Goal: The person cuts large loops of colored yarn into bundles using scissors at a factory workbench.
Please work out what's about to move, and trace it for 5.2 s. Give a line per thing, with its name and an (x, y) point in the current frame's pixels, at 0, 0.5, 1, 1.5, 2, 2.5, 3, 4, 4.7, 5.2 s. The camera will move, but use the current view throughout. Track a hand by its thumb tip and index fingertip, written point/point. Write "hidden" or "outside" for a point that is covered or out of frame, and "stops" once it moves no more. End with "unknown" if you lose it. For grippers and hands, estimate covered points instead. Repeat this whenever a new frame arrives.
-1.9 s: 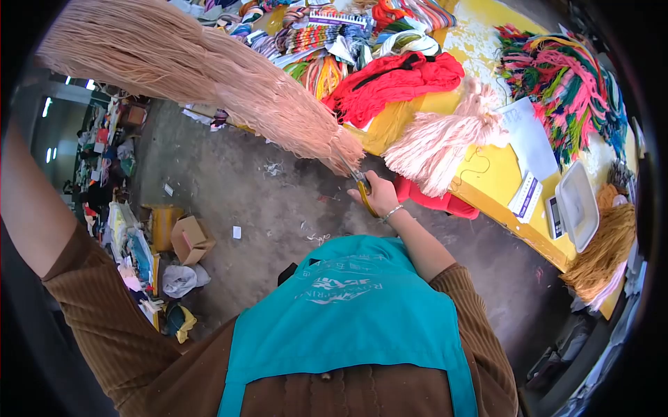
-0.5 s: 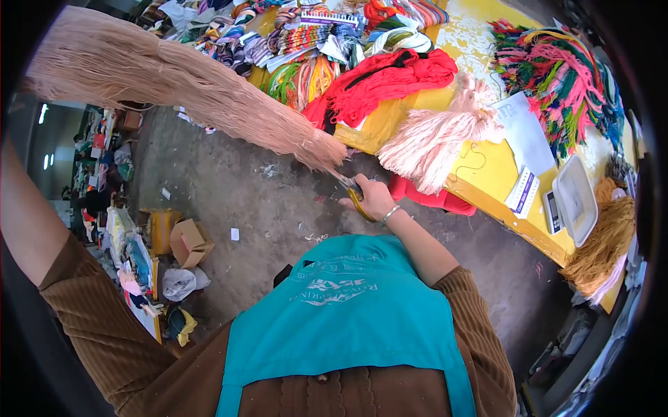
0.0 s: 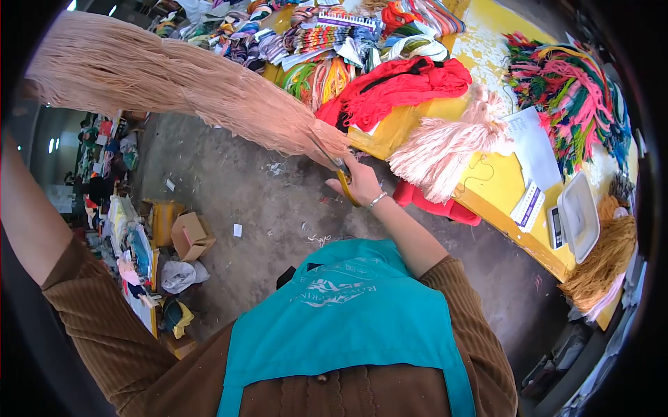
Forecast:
peach yarn bundle: (177, 81) (198, 97) (201, 107) (170, 133) (227, 187) (255, 185) (278, 141) (241, 136) (239, 149) (204, 158)
yellow-handled scissors: (340, 171) (358, 192) (510, 192) (503, 190) (496, 187) stops
right hand: (327, 183)/(341, 166) (348, 208)/(364, 189) (499, 195)/(502, 208) (489, 161)/(495, 159) (267, 159)/(236, 214) (260, 141)/(237, 159) (291, 86)/(259, 97) (209, 25)/(191, 55) (214, 55)/(199, 94) (165, 83)/(160, 130)

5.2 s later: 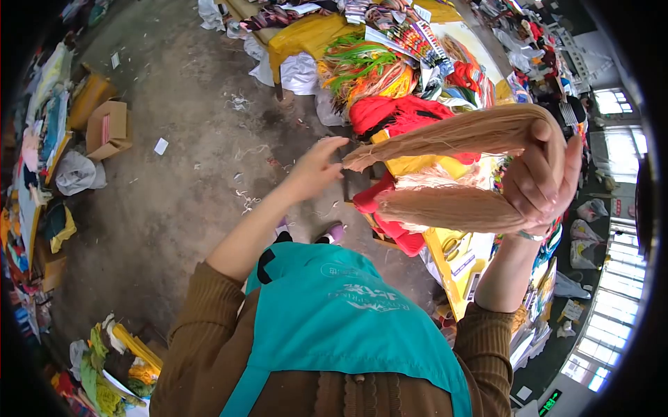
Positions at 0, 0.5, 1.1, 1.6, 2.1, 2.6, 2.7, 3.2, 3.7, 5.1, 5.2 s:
peach yarn bundle: (475, 146) (481, 180) (391, 204) (355, 174) (293, 211) (237, 284) (201, 281) (124, 245) (212, 281) (356, 194) (359, 192)
left hand: (336, 165)/(345, 141) (335, 144)/(345, 157) (371, 182)/(378, 122) (329, 153)/(339, 131) (330, 178)/(332, 186) (276, 325)/(312, 300) (198, 347)/(252, 318) (121, 273)/(113, 250) (226, 286)/(230, 282) (343, 215)/(356, 195) (354, 208)/(369, 190)
right hand: (576, 137)/(538, 123) (596, 191)/(572, 177) (400, 159)/(360, 175) (395, 243)/(384, 235) (299, 258)/(303, 261) (284, 232)/(254, 210) (259, 233)/(233, 213) (184, 279)/(167, 272) (190, 257)/(176, 259) (421, 205)/(398, 175) (397, 214)/(394, 177)

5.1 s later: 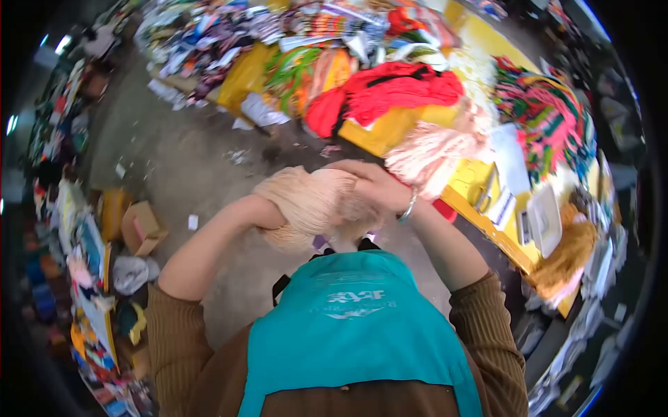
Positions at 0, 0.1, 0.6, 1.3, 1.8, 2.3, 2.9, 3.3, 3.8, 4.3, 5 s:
peach yarn bundle: (311, 203) (316, 199) (344, 179) (403, 200) (454, 166) (442, 160) stops
large red yarn skein: (388, 97) (388, 97) (388, 97) (388, 97) (388, 97) (388, 97) (388, 108) (399, 114) (453, 73) (460, 45) (322, 6)
smaller red yarn skein: (365, 80) (365, 80) (365, 80) (365, 80) (365, 80) (365, 80) (369, 55) (405, 54) (270, 180) stops
left hand: (302, 228)/(308, 205) (312, 217)/(321, 194) (346, 210)/(353, 199) (443, 178)/(460, 158) (411, 109)/(409, 103) (375, 99)/(372, 82) (362, 53)/(360, 46) (400, 75)/(397, 52) (402, 71)/(400, 52) (423, 50)/(418, 16) unknown
right hand: (349, 191)/(326, 170) (341, 208)/(331, 172) (362, 178)/(364, 179) (419, 181)/(436, 160) (473, 114)/(480, 113) (444, 79)/(444, 71) (434, 97)/(434, 84) (433, 93)/(430, 87) (473, 39)/(467, 34) (513, 3)/outside (410, 58)/(393, 31)

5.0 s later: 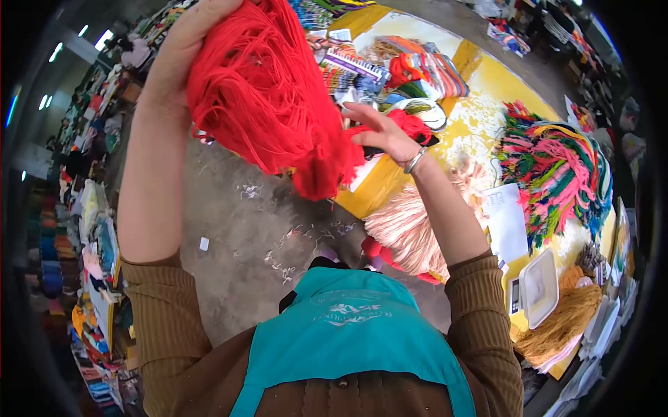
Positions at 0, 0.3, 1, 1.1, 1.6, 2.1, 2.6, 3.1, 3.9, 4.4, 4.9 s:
large red yarn skein: (266, 94) (158, 144) (163, 222) (147, 218) (163, 204) (211, 175) (219, 197) (168, 223) (231, 225) (251, 277) (223, 280)
left hand: outside (96, 64)/(119, 52) (150, 236)/(154, 228) (156, 233)/(158, 225) (136, 271)/(143, 270) (162, 213)/(159, 197) (192, 203)/(184, 182) (102, 250)/(99, 234) (158, 255)/(154, 238) (156, 293)/(169, 307) (154, 331)/(185, 323)
right hand: (356, 140)/(346, 106) (247, 190)/(244, 119) (100, 237)/(102, 236) (85, 245)/(85, 239) (84, 238)/(73, 217) (87, 210)/(84, 174) (224, 277)/(224, 274) (230, 216)/(235, 197) (296, 207)/(288, 184) (311, 276)/(317, 279) (219, 314)/(196, 275)

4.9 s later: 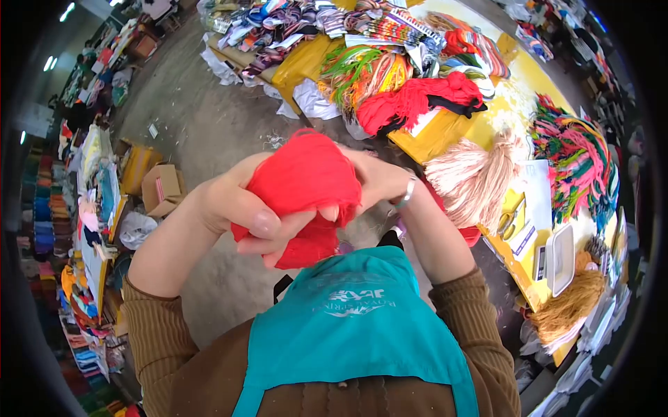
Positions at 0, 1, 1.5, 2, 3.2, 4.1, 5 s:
yellow-handled scissors: (510, 219) (510, 219) (515, 217) (534, 224) (487, 182) (471, 206) (503, 123)
large red yarn skein: (305, 193) (420, 236) (457, 211) (427, 160) (484, 161) (462, 194) (455, 132)
left hand: (261, 224)/(324, 210) (365, 264)/(387, 274) (451, 245)/(438, 243) (413, 117)/(414, 147) (484, 156)/(464, 176) (472, 220)/(444, 223) outside
right hand: (345, 214)/(304, 162) (434, 237)/(426, 239) (508, 221)/(508, 228) (534, 221)/(530, 230) (480, 197)/(475, 221) (462, 232)/(448, 216) (491, 79)/(468, 92)

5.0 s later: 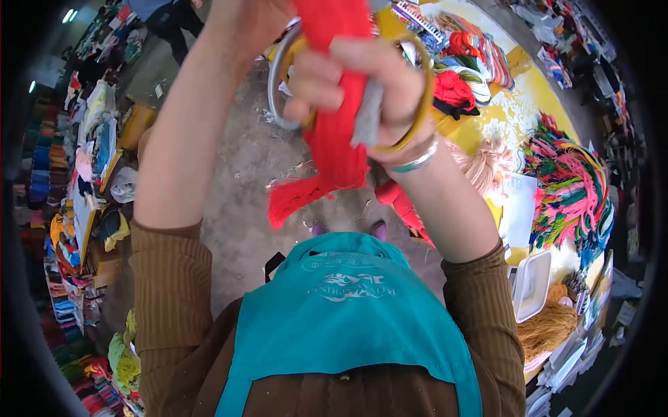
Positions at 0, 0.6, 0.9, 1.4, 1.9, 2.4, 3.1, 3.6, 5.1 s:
yellow-handled scissors: (365, 89) (415, 93) (401, 150) (351, 187) (371, 179) (419, 161) (355, 156) (413, 124) (359, 163)
large red yarn skein: (334, 104) (337, 154) (301, 138) (296, 148) (324, 159) (324, 136) (297, 83) (298, 117) (245, 7)
left hand: outside (307, 227)/(328, 221) (342, 161)/(351, 135) (325, 147)/(336, 124) (351, 177)/(366, 157) (355, 140)/(359, 130) (230, 13)/(246, 24) (217, 20)/(223, 33) unknown
right hand: (350, 43)/(319, 60) (401, 88)/(396, 96) (394, 156)/(389, 171) (351, 208)/(354, 215) (370, 201)/(371, 209) (415, 169)/(397, 178) (335, 193)/(330, 181) (407, 133)/(381, 143) (325, 185)/(342, 167)

